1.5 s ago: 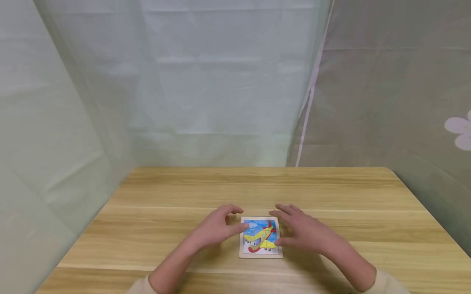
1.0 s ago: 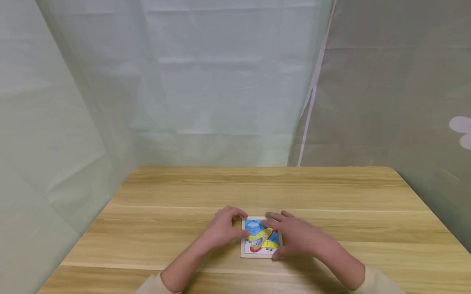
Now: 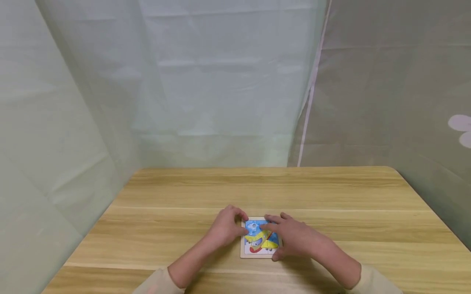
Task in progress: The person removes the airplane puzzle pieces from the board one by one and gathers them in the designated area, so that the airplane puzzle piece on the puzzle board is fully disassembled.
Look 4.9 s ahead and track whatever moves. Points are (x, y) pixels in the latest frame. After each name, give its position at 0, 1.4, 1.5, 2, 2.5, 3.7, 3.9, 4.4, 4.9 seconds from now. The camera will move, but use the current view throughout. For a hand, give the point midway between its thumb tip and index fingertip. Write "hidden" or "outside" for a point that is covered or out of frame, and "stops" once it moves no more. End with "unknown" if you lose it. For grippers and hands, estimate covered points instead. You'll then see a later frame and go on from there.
blue puzzle piece with white cloud: (252, 225) (224, 221) (221, 222) (209, 221) (199, 220) hidden hidden (197, 220) (197, 220)
left hand: (240, 228) (213, 222) (210, 222) (199, 223) (189, 222) (198, 217) (209, 220) (225, 221) (238, 221)

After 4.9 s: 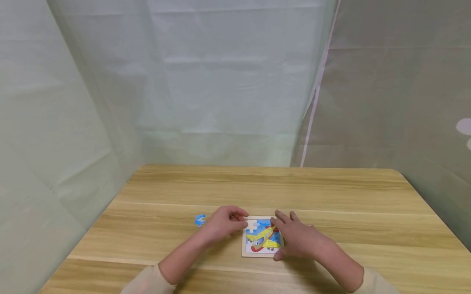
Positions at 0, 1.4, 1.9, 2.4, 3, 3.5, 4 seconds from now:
blue sky puzzle piece: (263, 223) (264, 222) (263, 223) (263, 222) (263, 223) (251, 221) (236, 219)
left hand: (240, 222) (250, 229) (249, 227) (251, 225) (250, 224) (239, 221) (224, 218)

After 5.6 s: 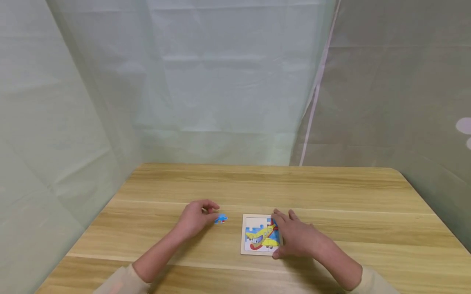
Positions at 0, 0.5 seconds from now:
left hand: (211, 214) (227, 217)

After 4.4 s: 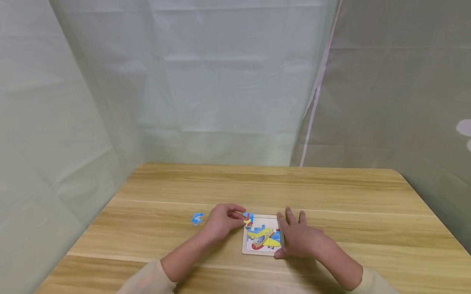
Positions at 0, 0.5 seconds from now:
puzzle piece with red airplane tail: (248, 219) (237, 221)
left hand: (237, 219) (227, 222)

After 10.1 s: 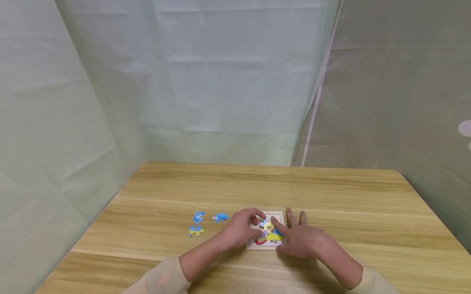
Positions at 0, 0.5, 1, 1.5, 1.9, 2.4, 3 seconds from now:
puzzle piece with yellow airplane body: (266, 226) (265, 225) (253, 224) (236, 227) (224, 228) (218, 230) (219, 231)
left hand: (257, 229) (254, 223) (244, 220) (226, 222) (215, 224) (208, 227) (211, 225)

